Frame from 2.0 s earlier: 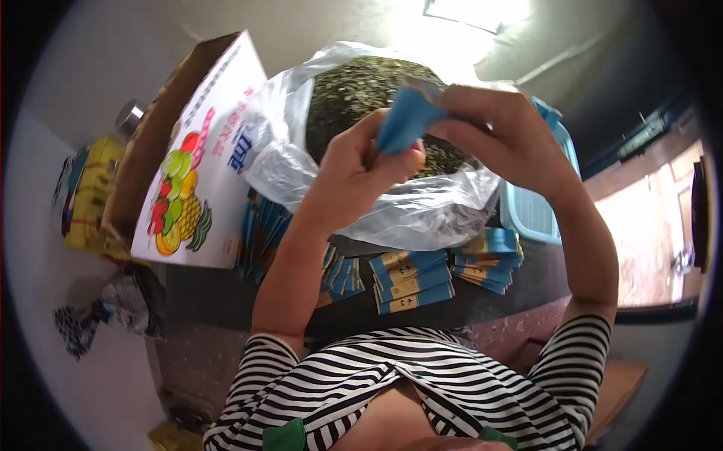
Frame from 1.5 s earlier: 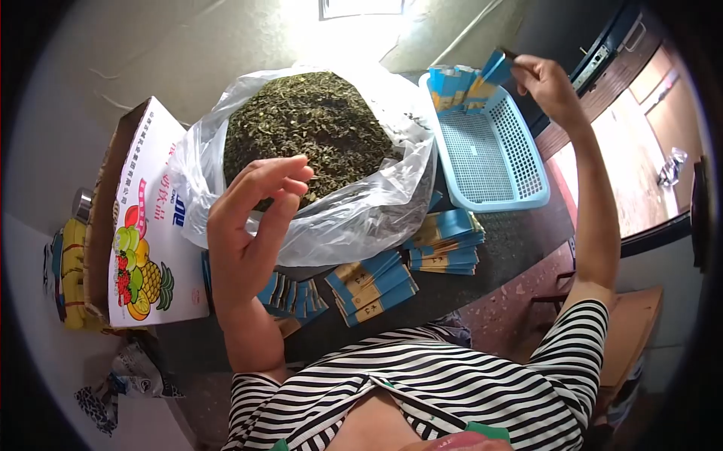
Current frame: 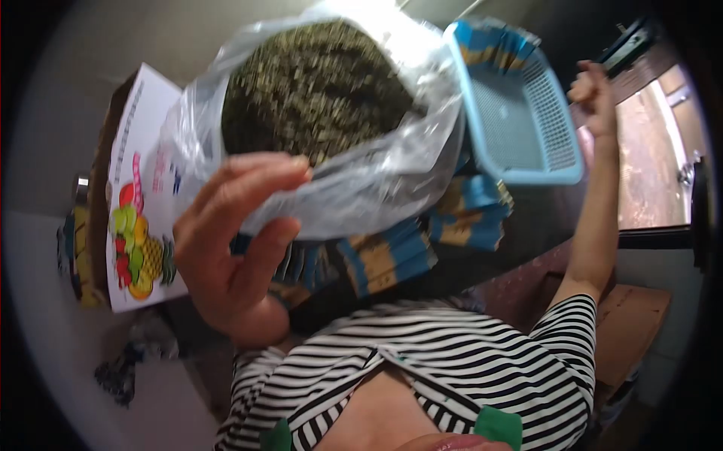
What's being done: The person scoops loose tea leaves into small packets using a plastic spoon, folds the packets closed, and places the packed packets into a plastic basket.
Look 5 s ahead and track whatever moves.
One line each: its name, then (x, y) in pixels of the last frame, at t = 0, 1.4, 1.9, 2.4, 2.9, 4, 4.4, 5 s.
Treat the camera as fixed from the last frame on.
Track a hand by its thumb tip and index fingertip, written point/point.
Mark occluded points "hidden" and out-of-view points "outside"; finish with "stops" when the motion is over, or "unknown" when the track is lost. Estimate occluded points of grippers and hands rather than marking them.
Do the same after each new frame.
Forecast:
clear plastic spoon: hidden (532, 210) (494, 247) (468, 252) (455, 250) (459, 237) (441, 240) (377, 91)
blue and gold tea packet: hidden (390, 232) (385, 253) (382, 251) (385, 253) (392, 240) (385, 255) (316, 122)
left hand: (301, 216)/(296, 163) (375, 253)/(374, 250) (371, 278)/(366, 279) (372, 274)/(366, 274) (375, 276)/(369, 276) (403, 307)/(393, 290) (407, 272)/(377, 202) (335, 149)/(328, 99)
right hand: (588, 64)/(577, 63) (556, 220)/(544, 206) (544, 235)/(516, 237) (499, 238)/(484, 247) (467, 239)/(460, 246) (481, 227)/(465, 231) (470, 247)/(452, 239) (417, 42)/(398, 61)

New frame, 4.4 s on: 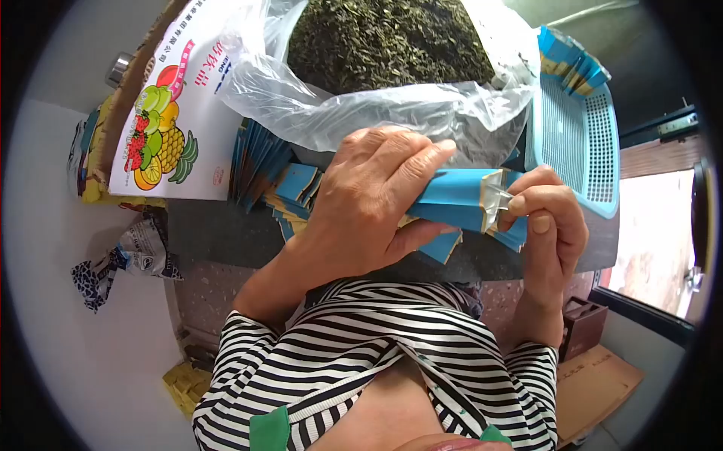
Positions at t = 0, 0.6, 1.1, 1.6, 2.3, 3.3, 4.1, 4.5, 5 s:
clear plastic spoon: (505, 200) (506, 19) outside (451, 2) outside outside (494, 19) (432, 23) outside
blue and gold tea packet: (441, 198) (423, 40) (410, 24) (399, 26) (384, 18) (393, 19) (388, 11) (369, 17) (382, 19)
left hand: (454, 226)/(448, 142) (441, 60)/(434, 25) (431, 47)/outside (422, 48)/(390, 0) (413, 39)/(381, 6) (412, 40)/(383, 0) (409, 30)/outside (390, 35)/outside (401, 37)/(373, 0)
right hand: (534, 213)/(513, 204) outside/(529, 6) outside outside outside outside (507, 7)/(507, 15) (438, 4)/(433, 14) outside

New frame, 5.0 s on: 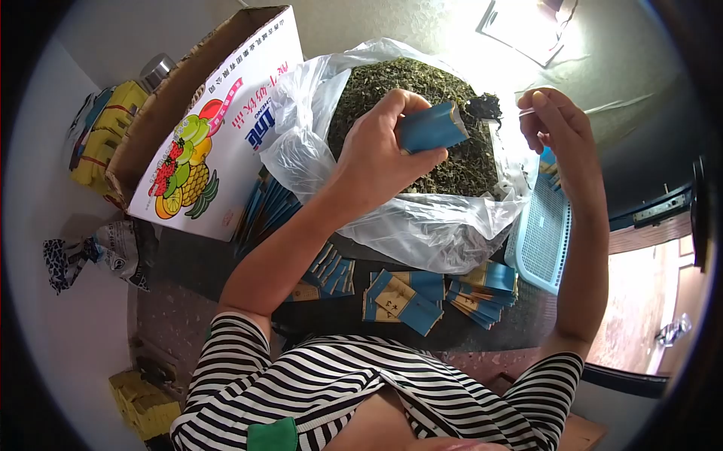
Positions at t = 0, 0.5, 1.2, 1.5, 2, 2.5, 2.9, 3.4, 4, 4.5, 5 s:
clear plastic spoon: (508, 113) (535, 121) hidden hidden hidden hidden hidden (523, 312) (506, 303) (505, 295) (490, 321)
blue and gold tea packet: (427, 130) (443, 118) (486, 224) (583, 224) (567, 174) (562, 167) (568, 177) stops
blue and gold tea packet: hidden hidden hidden hidden (417, 310) (417, 310) (417, 310) (417, 310) (413, 300) (414, 287) (412, 300)
left hand: (441, 154)/(426, 111) (460, 145)/(441, 101) (505, 269)/(500, 225) (502, 275)/(522, 251) (456, 307)/(479, 290) (445, 306)/(459, 287) (443, 306)/(456, 289) (410, 306)/(424, 283) (401, 310)/(410, 286) (394, 305)/(415, 278) (406, 301)/(427, 276)
right hand: (536, 96)/(521, 106) (551, 110)/(537, 97) (522, 250)/(528, 228) (622, 231)/(621, 217) (579, 173)/(579, 166) (571, 165)/(572, 158) (586, 173)/(589, 165) (566, 290)/(533, 287) (541, 296)/(516, 291) (529, 296)/(518, 287) (527, 317)/(504, 319)

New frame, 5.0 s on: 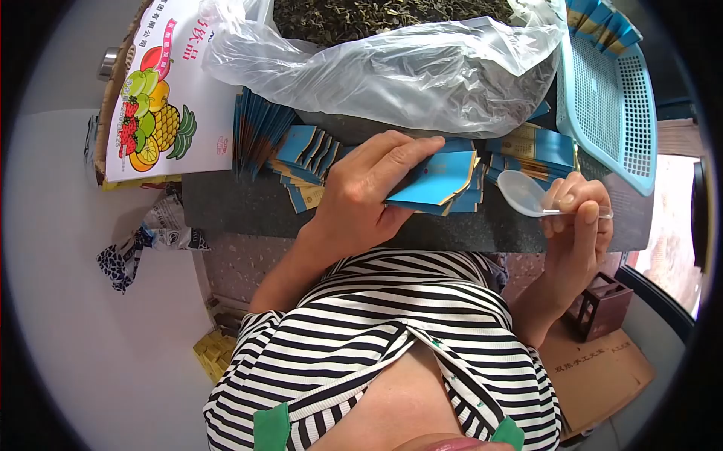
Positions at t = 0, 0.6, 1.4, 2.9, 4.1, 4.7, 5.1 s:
clear plastic spoon: (542, 207) (521, 210) (486, 210) (535, 11) outside outside outside
blue and gold tea packet: (424, 180) (427, 192) (421, 202) (413, 39) outside outside outside
left hand: (417, 183)/(436, 141) (404, 181)/(431, 146) (428, 230)/(430, 175) (429, 86)/outside outside outside outside
right hand: (597, 203)/(564, 205) (566, 210)/(541, 210) (465, 197)/(460, 201) outside outside unknown

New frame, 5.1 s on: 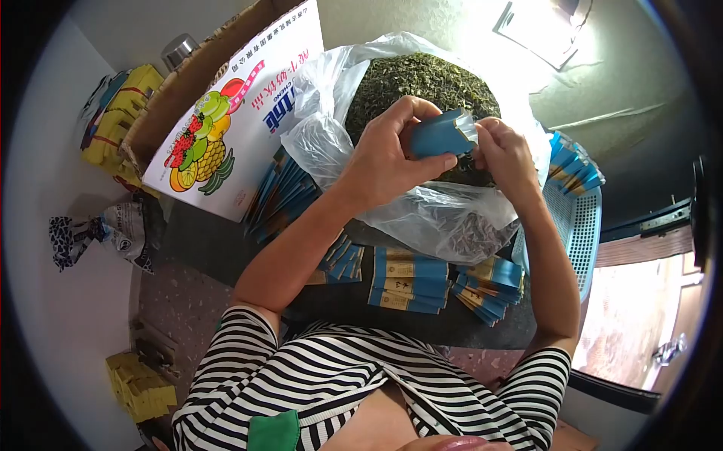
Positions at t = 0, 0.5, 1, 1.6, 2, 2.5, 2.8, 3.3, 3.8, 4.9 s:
clear plastic spoon: (479, 130) (499, 110) (490, 124) (488, 113) (488, 108) (496, 116) (543, 110) (561, 115) (568, 100) hidden
blue and gold tea packet: (435, 135) (431, 129) (449, 125) (425, 117) (424, 121) (455, 118) (462, 108) (475, 108) (471, 101) (578, 180)
left hand: (448, 162)/(438, 119) (443, 153)/(431, 111) (464, 150)/(447, 109) (439, 140)/(424, 98) (437, 142)/(423, 103) (466, 141)/(447, 100) (477, 133)/(456, 90) (497, 132)/(474, 95) (479, 88)/(486, 102) (499, 243)/(524, 225)
right hand: (475, 129)/(471, 138) (519, 98)/(506, 106) (507, 115)/(493, 118) (473, 108)/(465, 111) (508, 93)/(493, 100) (508, 107)/(495, 112) (562, 98)/(549, 90) (580, 107)/(565, 106) (599, 103)/(584, 87) (590, 182)/(590, 175)

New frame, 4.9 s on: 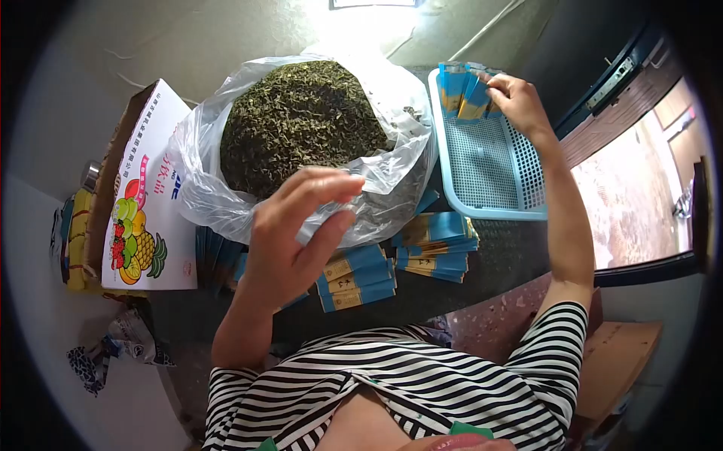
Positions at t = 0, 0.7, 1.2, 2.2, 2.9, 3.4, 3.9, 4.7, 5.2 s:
clear plastic spoon: hidden hidden hidden (442, 256) (452, 256) (448, 291) (407, 301) (370, 213) (327, 163)
blue and gold tea packet: (476, 96) (461, 92) (460, 92) hidden hidden hidden hidden hidden hidden
blue and gold tea packet: hidden hidden hidden (352, 257) (352, 255) (355, 285) (354, 307) (317, 229) (306, 180)
left hand: (349, 213)/(359, 184) (339, 254)/(345, 229) (322, 270)/(325, 246) (344, 275)/(341, 257) (335, 276)/(335, 271) (336, 302)/(330, 302) (339, 318)/(329, 321) (330, 252)/(307, 198) (312, 205)/(291, 162)
right hand: (490, 90)/(488, 84) (472, 92)/(473, 80) (485, 79)/(487, 77) (479, 225)/(449, 227) (481, 250)/(461, 249) (485, 279)/(466, 282) (415, 292)/(404, 296) (380, 194)/(371, 206) (334, 139)/(327, 151)

